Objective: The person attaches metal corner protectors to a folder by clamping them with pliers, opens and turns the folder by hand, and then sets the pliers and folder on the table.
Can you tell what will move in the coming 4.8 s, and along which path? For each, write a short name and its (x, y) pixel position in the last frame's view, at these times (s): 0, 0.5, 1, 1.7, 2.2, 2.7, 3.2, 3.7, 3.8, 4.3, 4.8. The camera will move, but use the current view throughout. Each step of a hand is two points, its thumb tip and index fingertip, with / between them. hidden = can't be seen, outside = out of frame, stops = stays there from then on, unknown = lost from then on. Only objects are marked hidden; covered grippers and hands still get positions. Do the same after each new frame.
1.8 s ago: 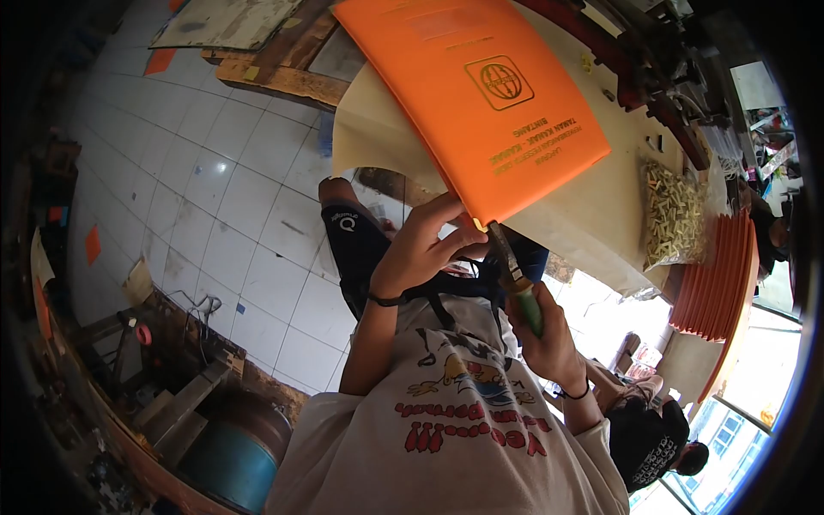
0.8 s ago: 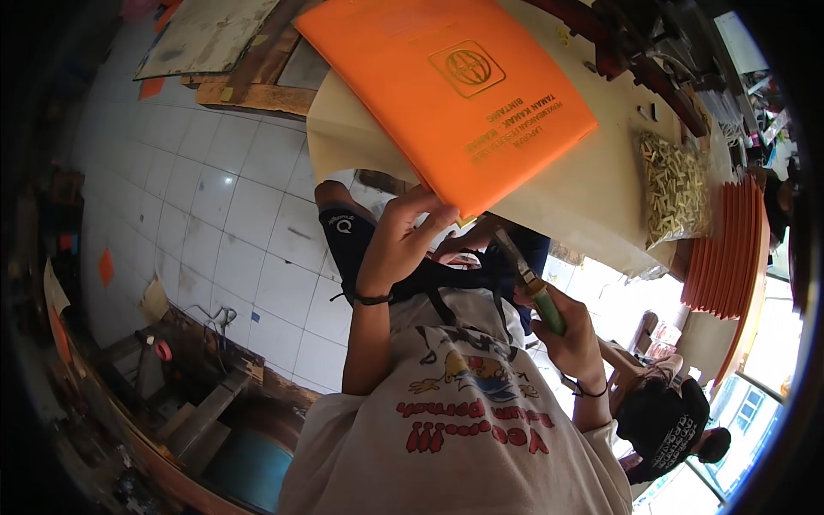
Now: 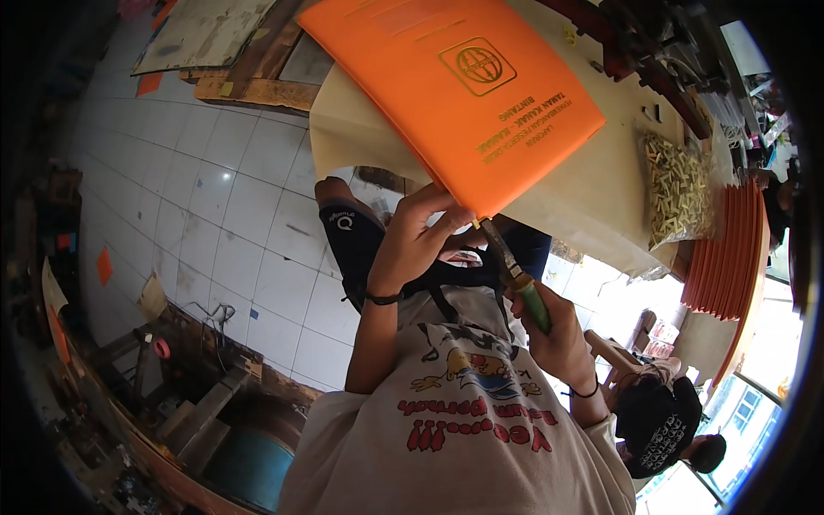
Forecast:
orange folder with gold print: (456, 80) (455, 80) (468, 77) (465, 127) (480, 122) (504, 124) (491, 121) (482, 119) (482, 119) (480, 118) (474, 118)
pliers with green and yellow handles: (516, 273) (518, 273) (543, 286) (590, 170) (614, 249) (584, 292) (586, 283) (573, 278) (573, 275) stops
left hand: (467, 211)/(475, 197) (470, 210)/(473, 204) (458, 161)/(450, 193) (531, 227)/(534, 268) (506, 234)/(521, 226) (527, 192)/(549, 224) (564, 191)/(573, 197) (561, 197)/(569, 203) stops
right hand: (532, 317)/(514, 293) (537, 315)/(518, 296) (540, 335)/(531, 298) (589, 231)/(589, 189) (598, 289)/(597, 258) (570, 344)/(571, 323) (575, 336)/(581, 326) (561, 337)/(557, 297) (559, 332)/(556, 289) (561, 320)/(560, 287) (561, 328)/(565, 276)

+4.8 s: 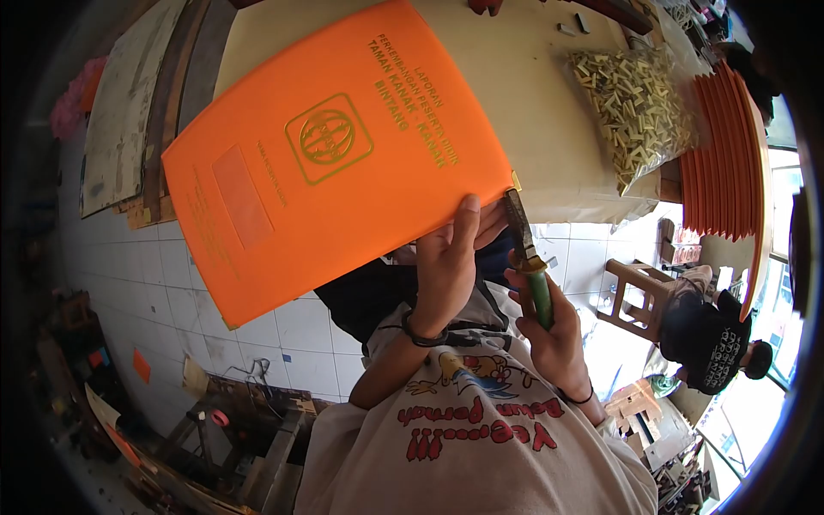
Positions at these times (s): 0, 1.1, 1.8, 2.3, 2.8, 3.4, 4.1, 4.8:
right hand: (530, 324)/(518, 266) (528, 301)/(520, 282) (526, 302)/(518, 279) (527, 310)/(515, 273) (531, 297)/(521, 277) (526, 321)/(509, 279) (522, 304)/(514, 282) (542, 317)/(522, 267)

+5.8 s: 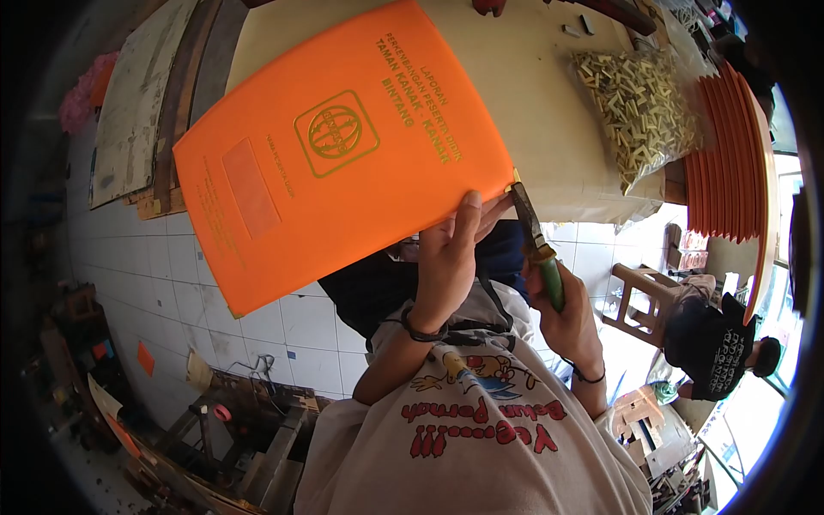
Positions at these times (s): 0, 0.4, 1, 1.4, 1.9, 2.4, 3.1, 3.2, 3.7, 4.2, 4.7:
orange folder with gold print: (339, 151) (339, 151) (320, 178) (315, 177) (287, 172) (221, 234) outside outside outside outside outside
pliers with green and yellow handles: (539, 245) (544, 250) (542, 280) (575, 226) (526, 95) stops
left hand: (469, 192)/(491, 178) (471, 193)/(491, 181) (430, 272)/(451, 254) (447, 270)/(458, 252) (449, 225)/(470, 211) outside unknown
right hand: (542, 295)/(526, 269) (546, 313)/(530, 265) (569, 306)/(550, 296) (599, 259)/(582, 236) (533, 137)/(549, 98) (492, 41)/(488, 3) outside outside unknown

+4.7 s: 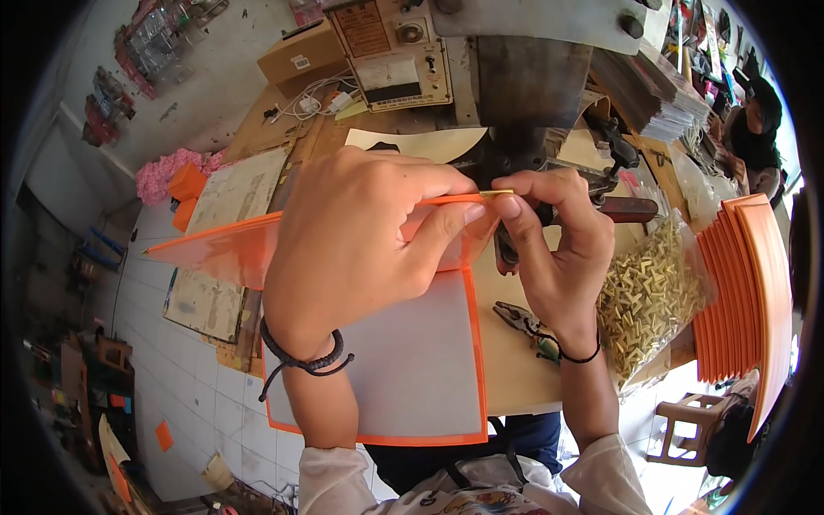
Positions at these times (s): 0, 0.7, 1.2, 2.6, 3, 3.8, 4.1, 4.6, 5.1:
orange folder with gold print: (399, 309) (395, 311) (386, 292) (312, 315) (280, 324) (288, 318) (288, 318) (286, 322) (305, 311)
left hand: (457, 213)/(443, 193) (465, 220)/(450, 194) (451, 194)/(433, 174) (148, 272)/(115, 222) (158, 248)/(148, 223) (166, 230)/(161, 211) (165, 231)/(157, 213) (154, 245)/(155, 234) (152, 226)/(154, 221)
right hand: (493, 205)/(501, 186) (495, 202)/(502, 190) (551, 185)/(548, 157) (489, 195)/(497, 164) (497, 170)/(508, 137) (485, 172)/(494, 134) (486, 172)/(494, 134) (495, 175)/(499, 138) (489, 196)/(501, 160)

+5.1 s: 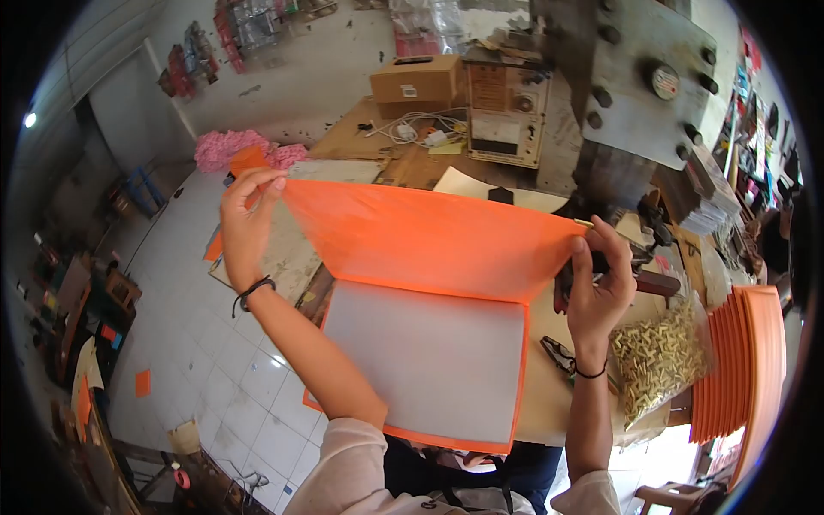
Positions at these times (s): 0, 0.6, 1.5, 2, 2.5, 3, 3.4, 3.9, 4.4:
orange folder with gold print: (429, 292) (487, 296) (501, 301) (487, 301) (470, 382) (424, 389) (439, 385) (447, 391) (430, 381)
left hand: (284, 180)/(284, 178) (562, 236)/(581, 223) (571, 253)/(572, 236) (571, 248)/(568, 238) (505, 356)/(521, 351) (452, 444)/(397, 434) (484, 433)/(485, 414) (488, 438)/(493, 419) outside/(410, 511)
right hand: (576, 243)/(591, 221) (573, 252)/(590, 241) (564, 262)/(577, 249) (564, 257)/(580, 244) (544, 355)/(553, 344) (515, 445)/(520, 423) (516, 450)/(522, 422) stops

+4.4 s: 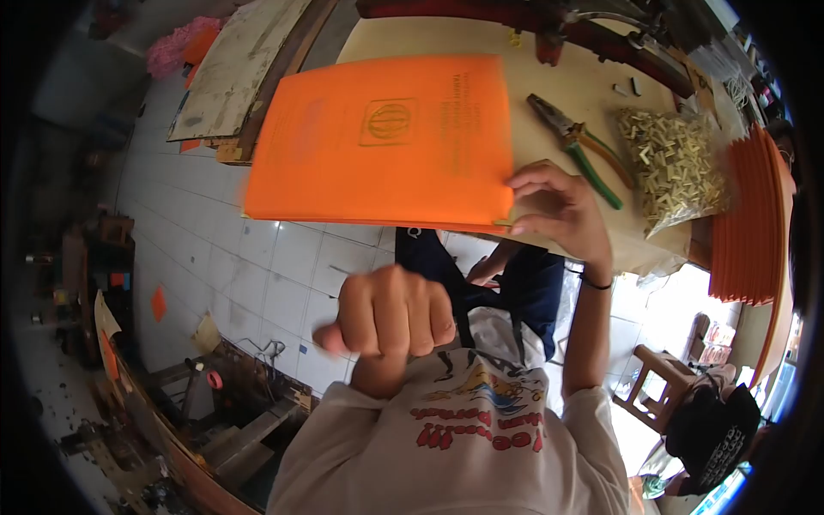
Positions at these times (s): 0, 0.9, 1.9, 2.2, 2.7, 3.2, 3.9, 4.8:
orange folder with gold print: (384, 139) (371, 141) (368, 167) (368, 167) (368, 167) (368, 167) (382, 137) (386, 120)
left hand: (338, 342)/(363, 324) (291, 263)/(337, 260) (315, 315)/(371, 297) (319, 308)/(377, 291) (318, 319)/(375, 298) (321, 324)/(378, 300) (462, 253)/(451, 238) (457, 213)/(481, 199)
right hand: (511, 231)/(512, 186) (507, 242)/(509, 204) (436, 366)/(452, 341) (436, 358)/(452, 340) (437, 378)/(451, 354) (435, 373)/(451, 352) (510, 242)/(506, 199) (507, 222)/(502, 178)

